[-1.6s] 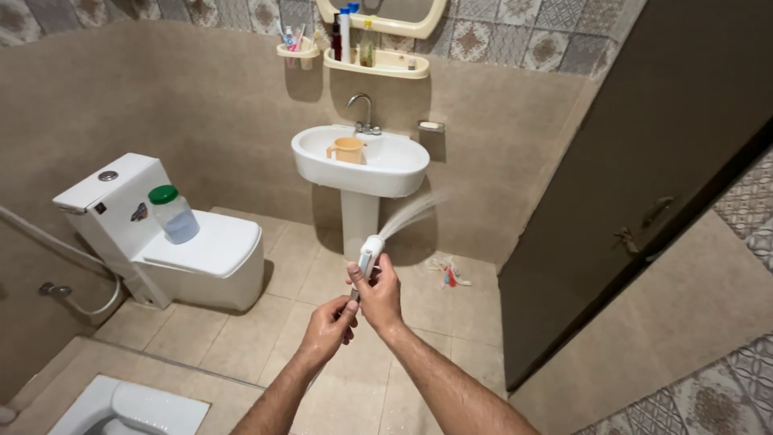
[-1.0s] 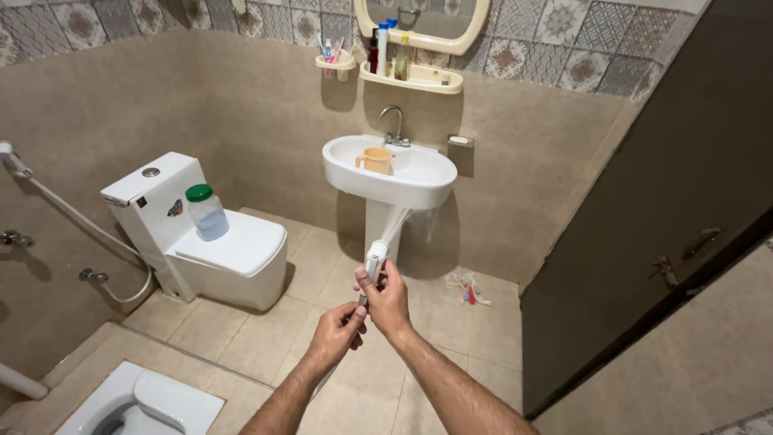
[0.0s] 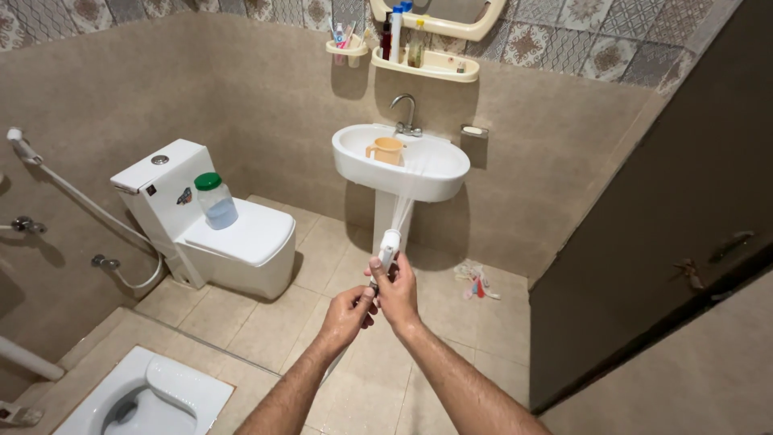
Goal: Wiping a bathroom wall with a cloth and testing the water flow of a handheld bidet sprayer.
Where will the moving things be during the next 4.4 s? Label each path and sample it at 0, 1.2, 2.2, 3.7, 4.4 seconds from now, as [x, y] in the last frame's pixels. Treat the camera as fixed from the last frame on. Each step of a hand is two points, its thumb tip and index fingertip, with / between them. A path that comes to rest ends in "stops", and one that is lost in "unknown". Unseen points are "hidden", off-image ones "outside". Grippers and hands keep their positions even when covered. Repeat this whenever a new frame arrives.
white handheld bidet sprayer with hose: [388, 250] [385, 247] [370, 246] [390, 262] [407, 290]
left hand: [372, 291]/[377, 305] [376, 289]/[379, 300] [362, 290]/[368, 299] [368, 298]/[372, 300] [380, 320]/[383, 317]
right hand: [375, 259]/[377, 260] [377, 257]/[376, 258] [360, 258]/[363, 261] [377, 271]/[378, 273] [397, 294]/[396, 301]

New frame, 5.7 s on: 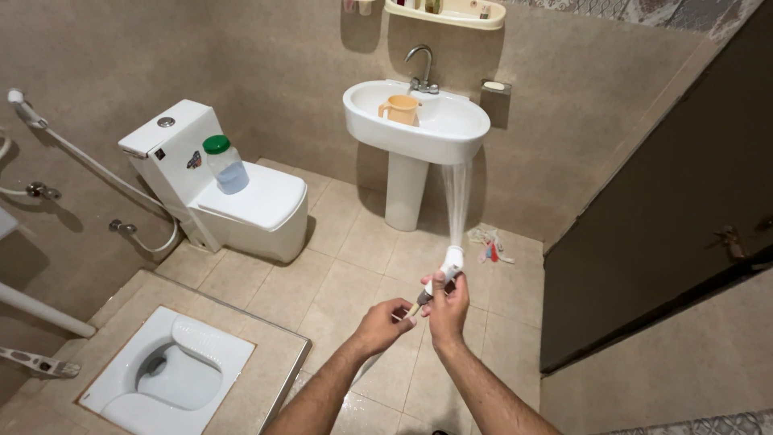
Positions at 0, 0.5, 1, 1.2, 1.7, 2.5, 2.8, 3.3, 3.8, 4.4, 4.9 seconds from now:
white handheld bidet sprayer with hose: [449, 267] [466, 257] [411, 231] [375, 227] [352, 255] [339, 280] [363, 269] [420, 263] [427, 261] [423, 266] [436, 265]
left hand: [414, 322]/[412, 312] [421, 306]/[424, 302] [392, 293]/[395, 287] [377, 291]/[380, 288] [376, 311]/[383, 316] [371, 327]/[379, 336] [371, 325]/[383, 338] [406, 316]/[414, 329] [411, 312]/[418, 324] [415, 318]/[423, 332] [419, 316]/[425, 325]
right hand: [440, 272]/[438, 271] [457, 262]/[454, 259] [401, 242]/[401, 243] [362, 243]/[367, 238] [339, 271]/[353, 259] [328, 293]/[338, 290] [351, 276]/[356, 278] [410, 264]/[410, 272] [413, 266]/[419, 278] [410, 271]/[415, 278] [422, 268]/[428, 279]

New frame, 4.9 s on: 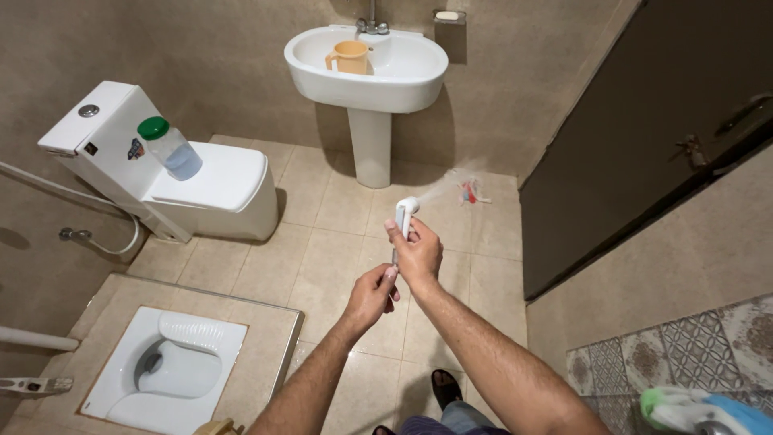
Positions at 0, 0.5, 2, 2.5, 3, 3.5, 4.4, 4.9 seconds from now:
white handheld bidet sprayer with hose: [403, 217] [420, 219] [407, 216] [370, 220] [356, 215] [356, 210] [378, 208] [388, 223]
left hand: [394, 270]/[402, 279] [401, 268]/[408, 271] [390, 243]/[396, 246] [351, 242]/[365, 246] [336, 244]/[341, 250] [350, 242]/[355, 248] [352, 251]/[358, 247] [359, 254]/[363, 249]
right hand: [389, 223]/[396, 233] [404, 222]/[410, 231] [388, 219]/[401, 225] [352, 242]/[369, 232] [343, 238]/[353, 227] [347, 235]/[354, 226] [365, 222]/[374, 217] [372, 240]/[385, 230]

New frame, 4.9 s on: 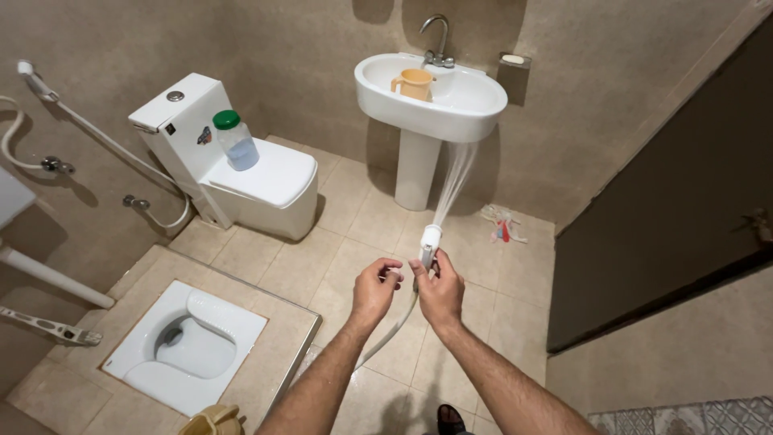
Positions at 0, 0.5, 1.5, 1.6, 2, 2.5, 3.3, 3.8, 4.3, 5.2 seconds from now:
white handheld bidet sprayer with hose: [429, 247] [417, 258] [387, 294] [381, 294] [371, 303] [346, 317] [306, 340] [325, 312] [331, 296] [343, 259]
left hand: [394, 271]/[398, 268] [392, 276]/[397, 271] [388, 397]/[394, 397] [387, 410]/[385, 406] [389, 408]/[383, 408] [362, 426]/[361, 424] [314, 424]/[310, 428] [335, 407]/[330, 406] [359, 376]/[353, 379] [328, 351]/[327, 352]
right hand: [412, 259]/[425, 253] [408, 271]/[410, 266] [387, 289]/[378, 295] [381, 287]/[373, 296] [369, 290]/[364, 306] [344, 304]/[340, 321] [291, 331]/[298, 345] [313, 308]/[322, 318] [325, 302]/[329, 296] [330, 256]/[338, 257]

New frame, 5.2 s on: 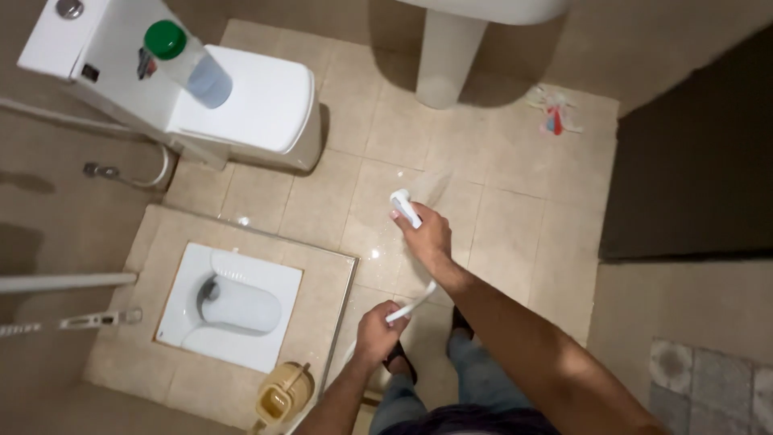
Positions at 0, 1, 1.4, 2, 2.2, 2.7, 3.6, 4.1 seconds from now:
white handheld bidet sprayer with hose: [406, 209] [421, 189] [455, 179] [486, 188] [498, 194] [510, 205] [543, 252] [522, 243]
left hand: [405, 319]/[402, 318] [402, 296]/[396, 297] [411, 288]/[406, 286] [417, 288]/[414, 286] [421, 288]/[418, 285] [421, 294]/[418, 291] [439, 309]/[435, 306] [440, 321]/[437, 316]
right hand: [393, 214]/[401, 209] [406, 195]/[419, 182] [440, 182]/[453, 176] [469, 192]/[486, 186] [482, 194]/[493, 192] [497, 200]/[502, 201] [536, 244]/[534, 250] [518, 243]/[517, 240]

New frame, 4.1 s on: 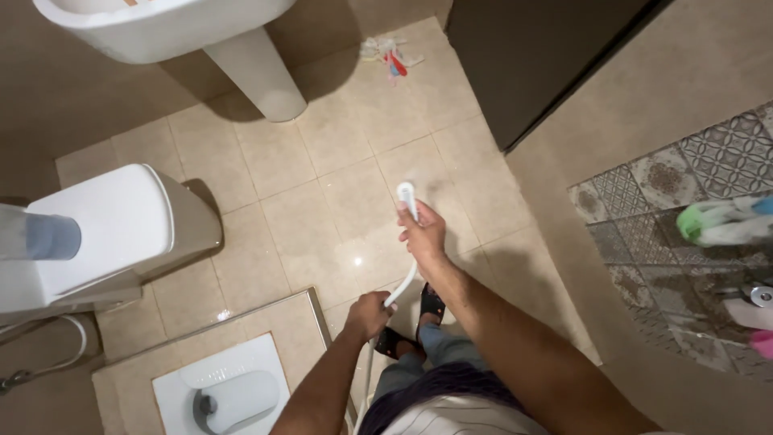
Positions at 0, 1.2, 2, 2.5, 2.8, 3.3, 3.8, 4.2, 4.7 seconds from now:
white handheld bidet sprayer with hose: [408, 202] [301, 222] [261, 219] [239, 194] [242, 192] [277, 169] [274, 168] [272, 169] [303, 163]
left hand: [396, 310]/[392, 307] [339, 297]/[331, 304] [321, 297]/[313, 302] [290, 256]/[293, 262] [295, 248]/[297, 247] [312, 231]/[314, 233] [312, 229]/[314, 234] [300, 231]/[302, 236] [311, 230]/[316, 233]
right hand: [399, 206]/[400, 203] [298, 249]/[295, 228] [256, 253]/[254, 233] [223, 231]/[233, 211] [232, 231]/[238, 202] [265, 203]/[272, 185] [266, 204]/[271, 182] [257, 204]/[265, 185] [286, 193]/[298, 182]

